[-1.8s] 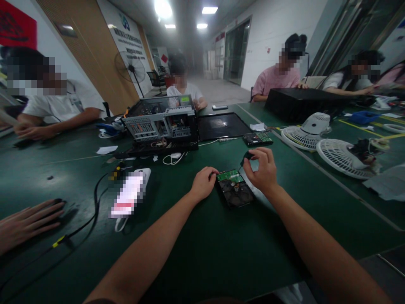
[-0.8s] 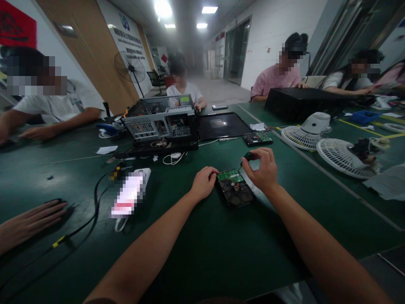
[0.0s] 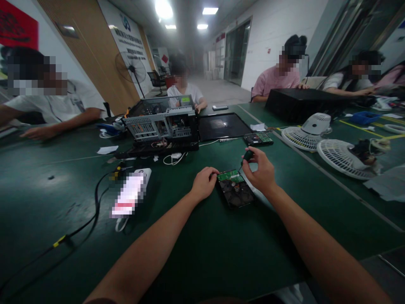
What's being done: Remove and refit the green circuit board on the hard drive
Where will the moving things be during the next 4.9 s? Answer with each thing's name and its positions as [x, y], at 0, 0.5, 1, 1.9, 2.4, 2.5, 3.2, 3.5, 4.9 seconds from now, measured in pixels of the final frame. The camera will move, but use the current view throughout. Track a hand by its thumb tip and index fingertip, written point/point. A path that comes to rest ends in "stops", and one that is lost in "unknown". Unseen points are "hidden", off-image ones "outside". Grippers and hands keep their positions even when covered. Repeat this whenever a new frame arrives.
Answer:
dark-handled screwdriver: [246, 158] [251, 157] [265, 164] [264, 165] hidden hidden hidden hidden hidden
right hand: [245, 161]/[249, 148] [248, 158]/[257, 145] [262, 163]/[264, 160] [261, 163]/[262, 162] [265, 164]/[267, 163] [265, 163]/[267, 164] [233, 172]/[232, 172] [232, 172]/[231, 173] [237, 175]/[231, 173]

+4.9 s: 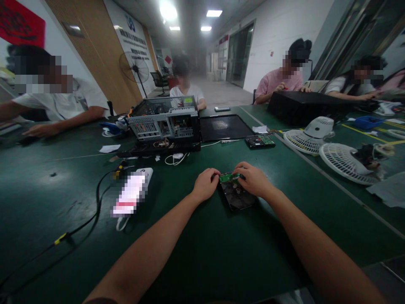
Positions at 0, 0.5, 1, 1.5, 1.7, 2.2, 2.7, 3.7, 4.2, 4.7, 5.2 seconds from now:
hard drive with green circuit board: [237, 191] [237, 191] [237, 191] [230, 191] [227, 191] [228, 186] [227, 183] stops
dark-handled screwdriver: hidden hidden [246, 179] [244, 182] [247, 179] [262, 170] [253, 159] [249, 160] [246, 161] stops
left hand: [217, 176]/[221, 175] [217, 174]/[221, 174] [224, 174]/[218, 172] [241, 198]/[225, 169] [251, 216]/[230, 177] [235, 209]/[232, 180] [223, 201]/[232, 178] stops
right hand: [239, 177]/[233, 174] [244, 172]/[239, 168] [248, 180]/[243, 174] [245, 180]/[241, 176] [247, 177]/[245, 174] [259, 161]/[255, 157] [254, 155]/[257, 147] [245, 162]/[248, 149] [246, 162]/[250, 152] stops

